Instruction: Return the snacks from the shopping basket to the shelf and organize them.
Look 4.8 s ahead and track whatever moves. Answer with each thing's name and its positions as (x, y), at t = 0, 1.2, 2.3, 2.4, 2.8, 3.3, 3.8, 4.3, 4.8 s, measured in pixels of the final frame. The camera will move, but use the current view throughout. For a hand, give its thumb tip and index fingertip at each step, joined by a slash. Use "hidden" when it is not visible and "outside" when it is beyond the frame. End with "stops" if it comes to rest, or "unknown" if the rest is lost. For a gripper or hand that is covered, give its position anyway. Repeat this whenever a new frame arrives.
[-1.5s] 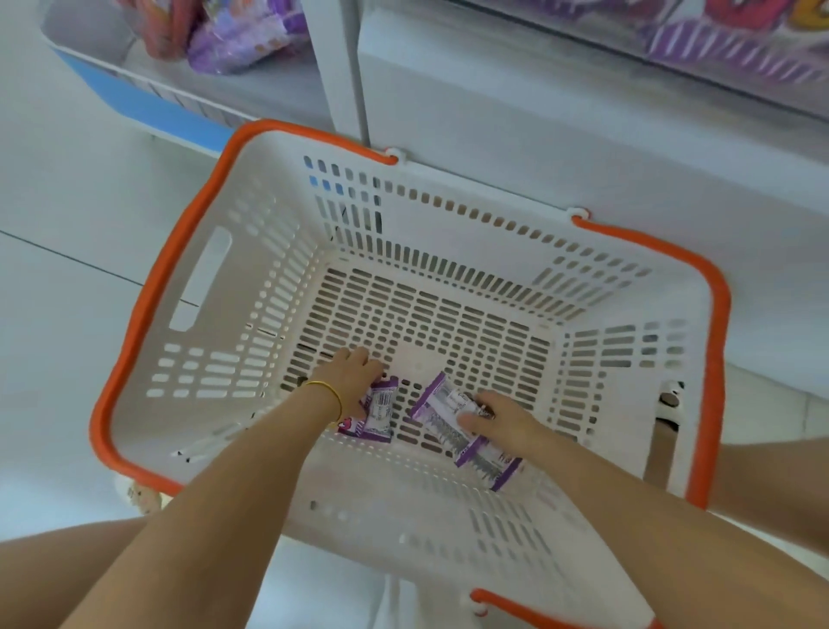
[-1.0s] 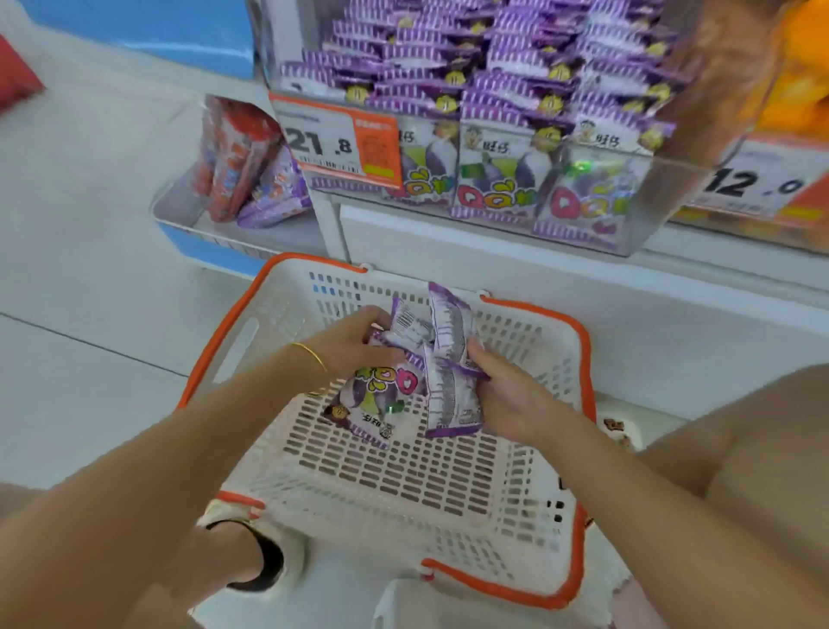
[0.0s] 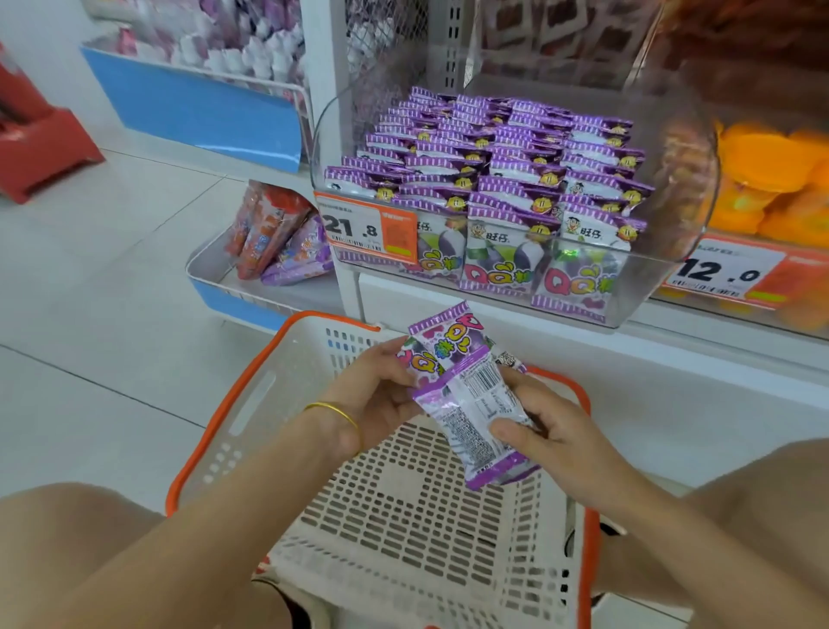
bunch of purple QQ candy packets: (443, 345) (449, 430) (412, 379) (415, 375) (423, 370) (414, 374) (432, 376) (426, 368) (471, 437)
purple QQ candy packet: (477, 421) (510, 392) (497, 406) (520, 412) (528, 451) (521, 451) (504, 459) (498, 494) (506, 376)
left hand: (409, 385)/(421, 346) (437, 441)/(451, 406) (439, 383)/(426, 362) (447, 388)/(428, 358) (451, 388)/(448, 358) (423, 362)/(418, 347) (433, 354)/(400, 343) (451, 370)/(415, 350) (483, 422)/(491, 435)
right hand: (492, 413)/(469, 399) (509, 362)/(500, 362) (475, 405)/(463, 363) (471, 384)/(486, 346) (471, 384)/(482, 365) (501, 369)/(493, 365) (496, 375)/(481, 392) (463, 376)/(457, 402) (524, 333)/(528, 315)

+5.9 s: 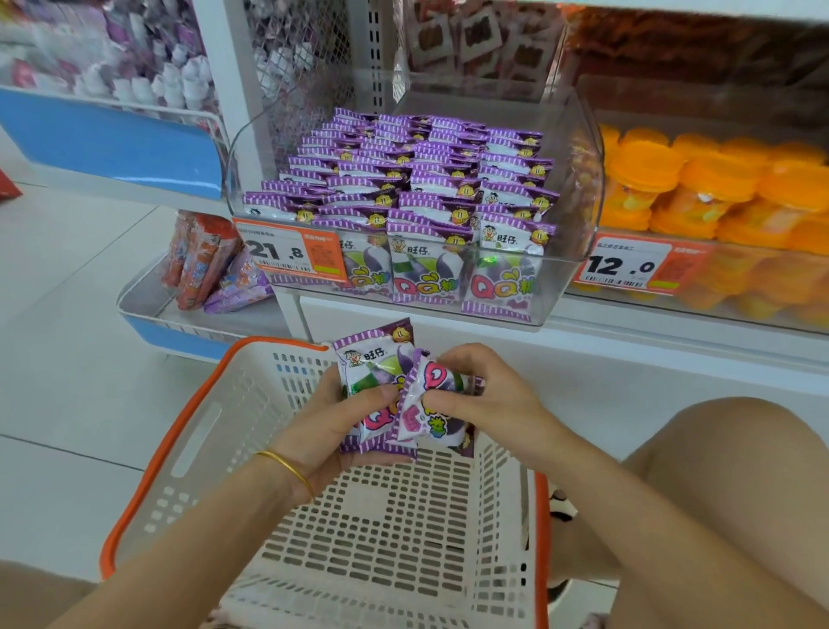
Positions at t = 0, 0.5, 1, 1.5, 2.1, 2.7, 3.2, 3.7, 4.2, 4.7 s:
bunch of purple QQ candy packets: (376, 386) (400, 183) (446, 103) (555, 123) (671, 84) (556, 152) (539, 174) (534, 172) (504, 199) (520, 192)
purple QQ candy packet: (438, 406) (532, 192) (509, 160) hidden hidden hidden hidden hidden hidden hidden
left hand: (399, 397)/(393, 363) (406, 223)/(394, 197) (441, 150)/(426, 133) (530, 213)/(507, 140) (499, 247)/(508, 224) (478, 202)/(470, 203) (473, 198)/(486, 193) (463, 200)/(492, 188) (479, 200)/(491, 198) (470, 165)/(475, 151)
right hand: (420, 401)/(433, 366) (540, 183)/(558, 109) (502, 177)/(501, 179) (529, 197)/(505, 118) (635, 152)/(632, 77) (525, 169)/(507, 127) (509, 222)/(498, 140) (507, 221)/(494, 164) (501, 227)/(507, 214) (578, 131)/(553, 141)

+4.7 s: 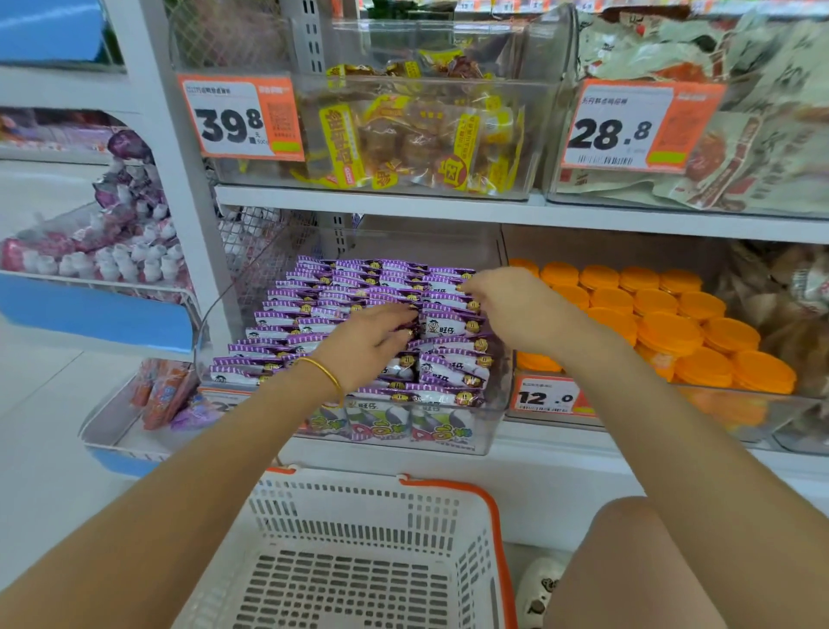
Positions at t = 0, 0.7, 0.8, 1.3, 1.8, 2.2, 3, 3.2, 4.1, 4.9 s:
left hand: (408, 326)/(413, 308) (412, 332)/(417, 324) (423, 335)/(425, 331) (425, 326)/(427, 328) (420, 335)/(420, 332) (423, 326)/(424, 326) (414, 326)/(417, 324) (416, 326)/(420, 322) (420, 334)/(419, 332) (399, 355)/(403, 339)
right hand: (490, 302)/(474, 303) (472, 337)/(465, 343) (470, 338)/(462, 341) (460, 336)/(457, 337) (466, 300)/(456, 289) (443, 320)/(437, 327) (453, 313)/(466, 320) (452, 337)/(453, 341) (457, 319)/(460, 328) (456, 349)/(459, 340)

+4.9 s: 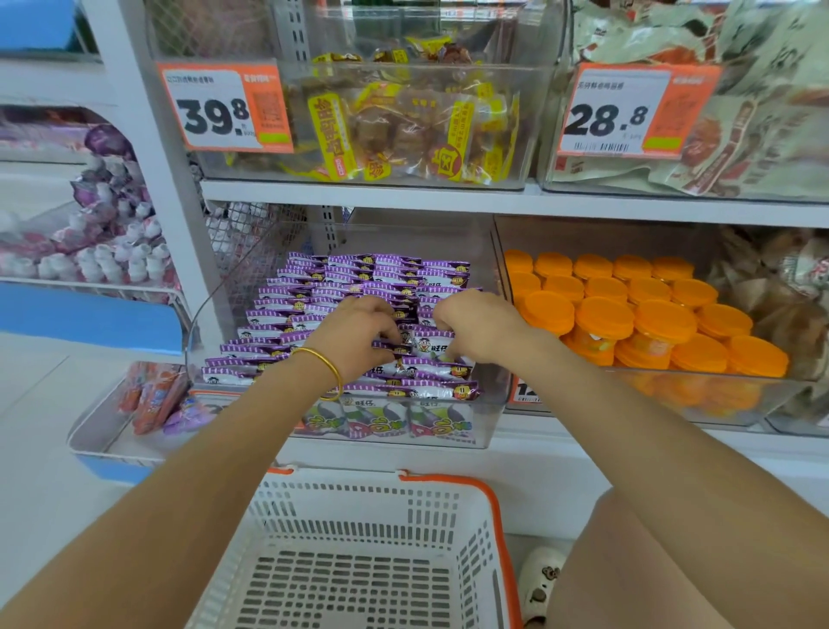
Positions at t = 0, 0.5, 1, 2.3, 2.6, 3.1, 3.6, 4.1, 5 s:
left hand: (396, 351)/(400, 334) (386, 348)/(381, 343) (423, 366)/(427, 362) (408, 356)/(408, 357) (401, 334)/(397, 297) (390, 312)/(386, 284) (394, 298)/(393, 274) (401, 295)/(401, 270) (339, 309)/(342, 284)
right hand: (453, 342)/(457, 333) (460, 340)/(456, 345) (442, 335)/(444, 330) (452, 378)/(451, 380) (421, 309)/(439, 289) (459, 291)/(453, 286) (438, 285)/(428, 292) (426, 284)/(438, 277) (354, 304)/(359, 306)

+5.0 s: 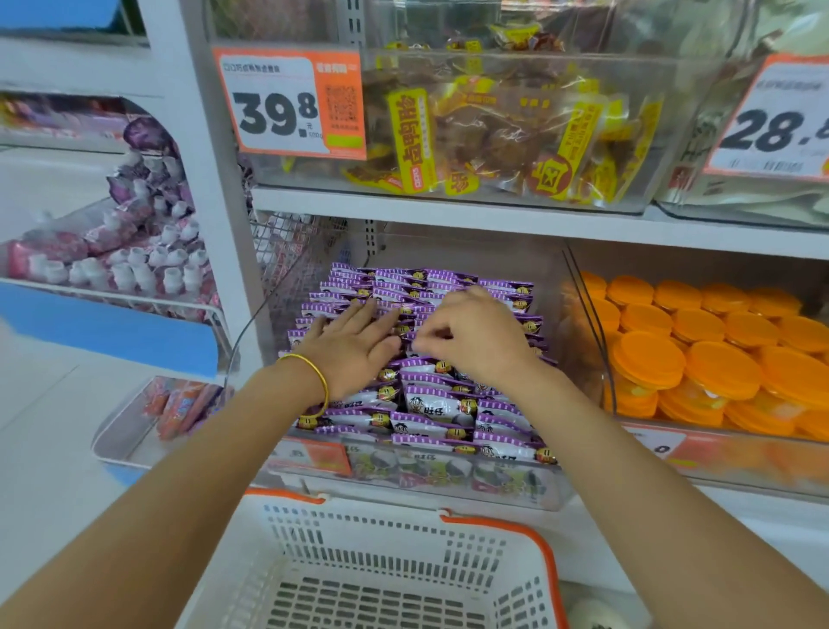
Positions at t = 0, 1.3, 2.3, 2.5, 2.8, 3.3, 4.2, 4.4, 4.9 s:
left hand: (393, 336)/(395, 305) (436, 371)/(448, 333) (434, 393)/(439, 347) (440, 385)/(429, 332) (368, 422)/(357, 373) (400, 402)/(394, 409) (366, 412)/(359, 365) (348, 403)/(332, 354) (366, 368)/(349, 319)
right hand: (412, 333)/(415, 334) (475, 359)/(477, 330) (478, 392)/(486, 349) (482, 392)/(490, 350) (469, 455)/(487, 450) (444, 407)/(450, 424) (469, 457)/(488, 454) (469, 438)/(489, 439) (464, 399)/(486, 400)

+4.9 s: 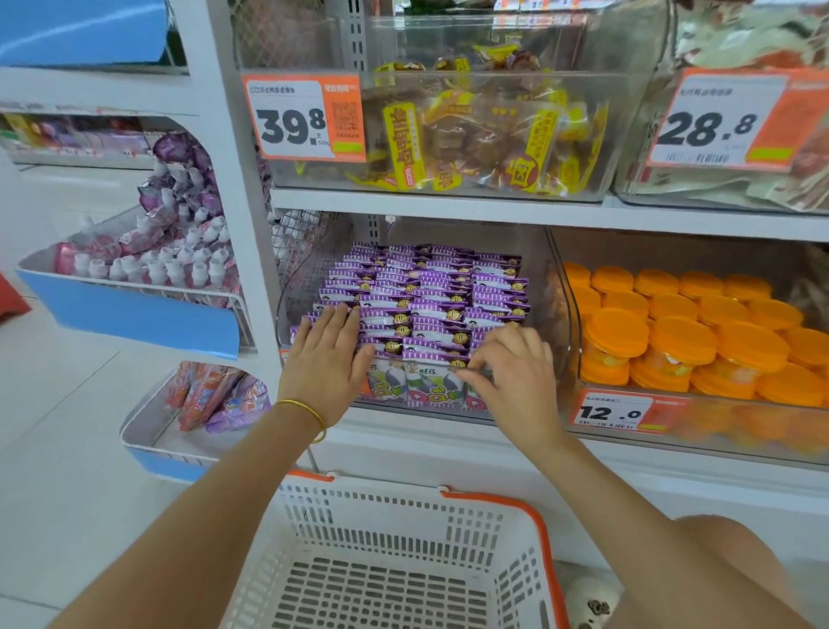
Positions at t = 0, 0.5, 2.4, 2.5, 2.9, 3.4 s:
left hand: (369, 343)/(354, 305) (394, 319)/(397, 290) unknown
right hand: (457, 372)/(475, 372) (428, 326)/(444, 304) (722, 302)/(715, 282) (723, 293)/(718, 271) (712, 292)/(707, 274) (719, 317)/(689, 309)

